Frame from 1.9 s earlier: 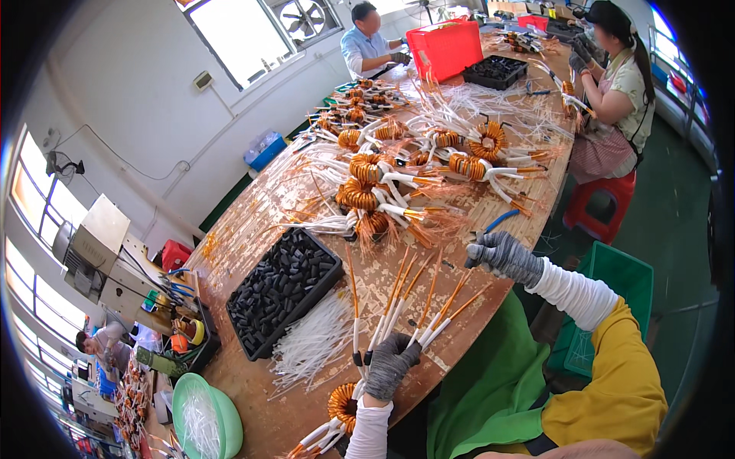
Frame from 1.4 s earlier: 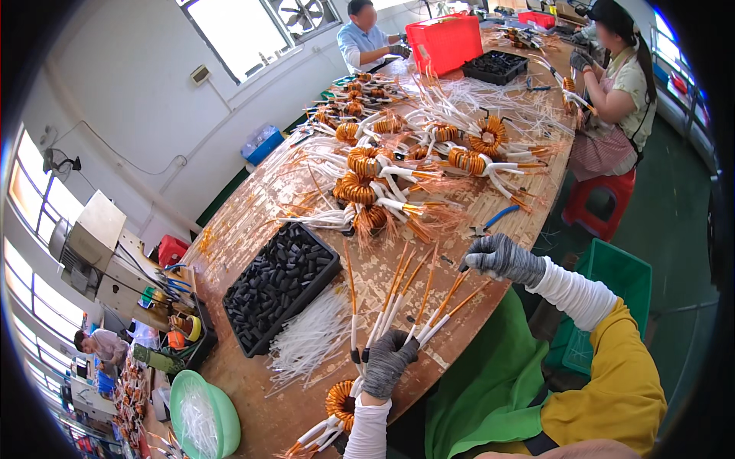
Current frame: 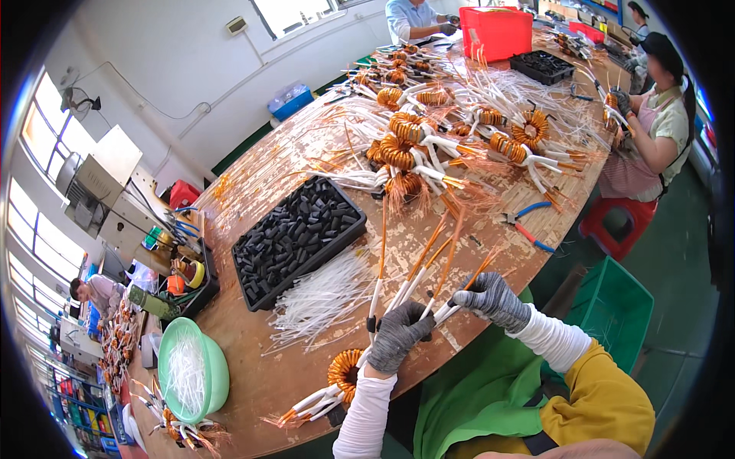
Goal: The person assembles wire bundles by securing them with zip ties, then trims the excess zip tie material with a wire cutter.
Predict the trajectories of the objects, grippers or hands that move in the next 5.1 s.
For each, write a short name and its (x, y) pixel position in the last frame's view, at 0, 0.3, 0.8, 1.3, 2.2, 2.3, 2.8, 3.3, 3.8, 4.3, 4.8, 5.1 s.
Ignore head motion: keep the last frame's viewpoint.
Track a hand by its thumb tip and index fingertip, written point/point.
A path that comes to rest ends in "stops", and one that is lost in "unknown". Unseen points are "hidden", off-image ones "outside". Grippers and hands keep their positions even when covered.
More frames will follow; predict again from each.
short black sleeve: (452, 301) (454, 302) (441, 318) (424, 340) hidden hidden hidden hidden hidden hidden hidden hidden
short black sleeve: hidden hidden hidden hidden (496, 210) (494, 210) (488, 210) (487, 223) (484, 233) (472, 240) (440, 295) (434, 307)
right hand: (460, 299)/(457, 299) (462, 304)/(458, 299) (448, 315)/(451, 318) (429, 343)/(432, 345) (514, 177)/(487, 186) (511, 177)/(486, 185) (499, 182)/(477, 186) (493, 200)/(475, 196) (501, 225)/(491, 201) (485, 239)/(471, 230) (451, 292)/(440, 285) (439, 302)/(441, 303)

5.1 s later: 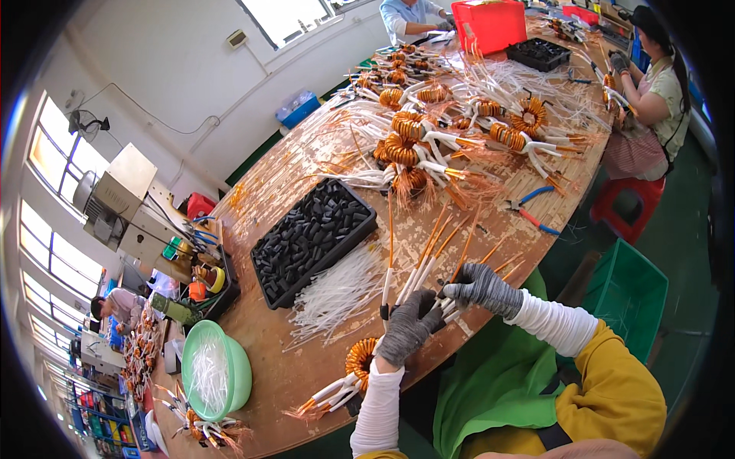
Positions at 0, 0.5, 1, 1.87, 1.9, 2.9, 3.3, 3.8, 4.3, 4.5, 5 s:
bunch of white zip ties: hidden hidden hidden hidden hidden hidden (308, 327) (299, 335) (275, 325) (387, 321) (421, 305)
short black sleeve: (443, 293) (429, 318) stops
left hand: (438, 308)/(436, 299) (423, 331)/(420, 325) (416, 336)/(413, 319) (419, 333)/(417, 322) (418, 333)/(417, 322) (293, 355)/(284, 335) (314, 344)/(306, 331) (295, 338)/(292, 336) (297, 357)/(298, 351) (395, 355)/(395, 344) (424, 361)/(432, 353)
right hand: (449, 289)/(451, 290) (432, 320)/(432, 317) (466, 319)/(466, 314) (435, 313)/(430, 317) (435, 313)/(430, 317) (477, 306)/(466, 311) (477, 307)/(469, 315) (476, 309)/(468, 316) (441, 351)/(430, 344) (399, 344)/(383, 337) (426, 303)/(408, 317)

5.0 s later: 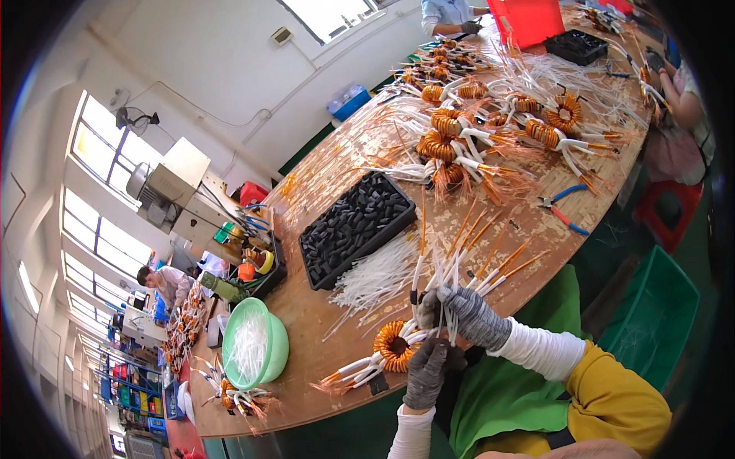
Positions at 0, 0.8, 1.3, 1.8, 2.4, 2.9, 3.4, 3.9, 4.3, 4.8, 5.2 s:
bunch of white zip ties: (446, 293) (490, 235) (456, 287) (460, 318) (480, 307) (463, 308) (467, 306) (468, 306) (468, 320) (477, 313) (471, 294)
white zip tie: hidden hidden hidden (437, 314) (400, 321) (416, 305) (429, 315) (443, 322) (439, 319) (446, 338) (443, 340)
left hand: (442, 346)/(452, 341) (425, 357)/(437, 358) (431, 347)/(449, 344) (462, 348)/(469, 342) (412, 312)/(416, 309) (436, 310)/(442, 308) (440, 323)/(440, 314) (450, 325)/(449, 316) (457, 338)/(457, 328) (449, 326)/(439, 311) (444, 324)/(442, 318)
right hand: (448, 291)/(432, 303) (489, 241)/(469, 249) (456, 303)/(447, 303) (463, 334)/(464, 332) (476, 322)/(470, 321) (462, 323)/(463, 331) (466, 324)/(462, 329) (463, 325)/(462, 330) (460, 338)/(465, 340) (470, 333)/(474, 345) (465, 309)/(463, 317)

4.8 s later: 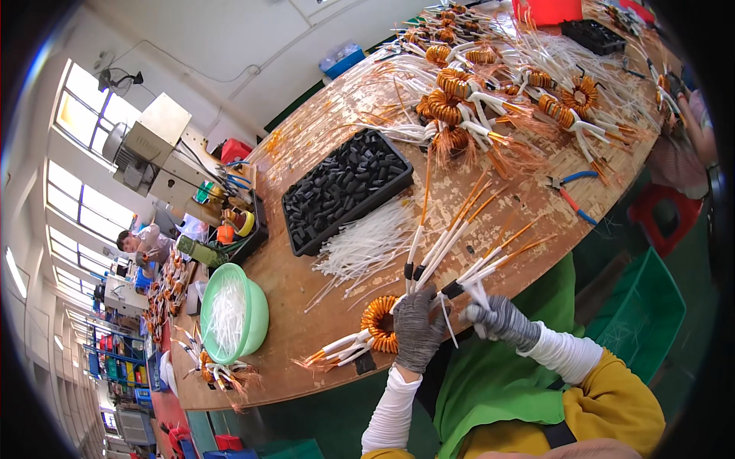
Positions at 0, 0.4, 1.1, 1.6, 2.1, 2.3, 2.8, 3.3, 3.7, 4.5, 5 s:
bunch of white zip ties: (478, 294) (472, 271) (470, 292) (488, 267) (482, 268) (483, 274) (488, 270) (488, 275) (482, 297) (467, 317) (440, 314)
white zip tie: hidden hidden hidden (444, 299) (430, 282) (427, 277) (452, 301) (462, 296) (458, 296) (464, 308) (469, 310)
left hand: (445, 304)/(436, 288) (441, 302)/(439, 295) (463, 304)/(460, 298) (446, 297)/(440, 293) (447, 259)/(444, 264) (448, 262)/(444, 266) (451, 297)/(455, 284) (459, 295)/(457, 284) (470, 314)/(471, 301) (470, 293)/(455, 267) (474, 297)/(459, 271)
right hand: (470, 316)/(471, 328) (464, 287)/(461, 296) (472, 311)/(467, 328) (486, 288)/(471, 297) (479, 288)/(473, 294) (475, 297)/(475, 304) (482, 291)/(476, 301) (482, 297)/(473, 304) (475, 310)/(479, 316) (464, 333)/(470, 342) (449, 330)/(448, 327)

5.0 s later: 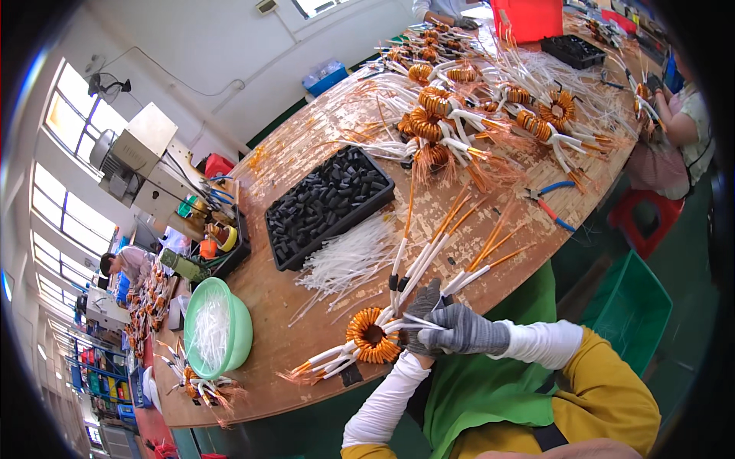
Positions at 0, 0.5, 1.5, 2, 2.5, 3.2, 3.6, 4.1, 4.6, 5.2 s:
bunch of white zip ties: (423, 325) (455, 308) (451, 332) (452, 276) (457, 358) (422, 255) (422, 263) (423, 272) (422, 271) (416, 280)
white zip tie: (452, 320) (456, 324) (464, 337) (468, 343) stops
left hand: (455, 308)/(439, 284) (457, 303)/(442, 286) (460, 311)/(452, 283) (448, 318)/(432, 293) (385, 333)/(356, 315) (403, 294)/(404, 285) (406, 295)/(404, 283) (407, 295)/(404, 283) (405, 294)/(402, 280) (367, 308)/(367, 302)
right hand: (433, 339)/(432, 337) (469, 278)/(462, 278) (461, 321)/(444, 313) (460, 279)/(452, 269) (475, 350)/(476, 342) (425, 268)/(425, 286) (417, 280)/(420, 284) (414, 294)/(414, 290) (412, 291)/(415, 289) (418, 294)/(421, 307)

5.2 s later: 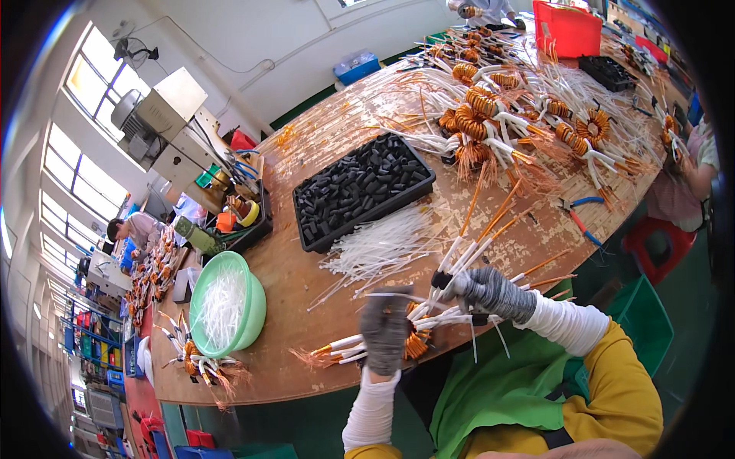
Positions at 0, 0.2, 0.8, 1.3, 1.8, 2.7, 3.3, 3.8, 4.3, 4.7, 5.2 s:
copper coil with white-sleeved leads: (413, 330) (404, 330) (411, 334) (393, 334) (394, 333) (392, 332) (394, 328) (393, 328) (392, 327) (397, 327) (389, 330)
bunch of white zip ties: (455, 273) (461, 267) (452, 275) (451, 272) (453, 272) (445, 305) (430, 309) (453, 252) (453, 250) (463, 264) (453, 267)
white zip tie: (393, 295) (385, 278) (425, 286) (429, 289) (427, 305) (430, 309) (438, 311) (444, 312) (446, 305) (454, 283) (418, 278)
left hand: (403, 298)/(404, 290) (372, 279)/(369, 276) (419, 290)/(419, 279) (425, 293)/(422, 285) (436, 291)/(433, 284) (442, 302)/(436, 293) (446, 300)/(440, 289) (439, 297)/(434, 293) (436, 297)/(434, 289) (449, 285)/(445, 271) (429, 280)/(429, 279)
right hand: (457, 288)/(455, 302) (463, 280)/(460, 291) (453, 292)/(461, 303) (456, 293)/(453, 302) (456, 293)/(458, 302) (447, 324)/(451, 328) (439, 321)/(441, 323) (452, 263)/(451, 270) (455, 253)/(451, 265) (473, 277)/(468, 298) (466, 274)/(458, 288)

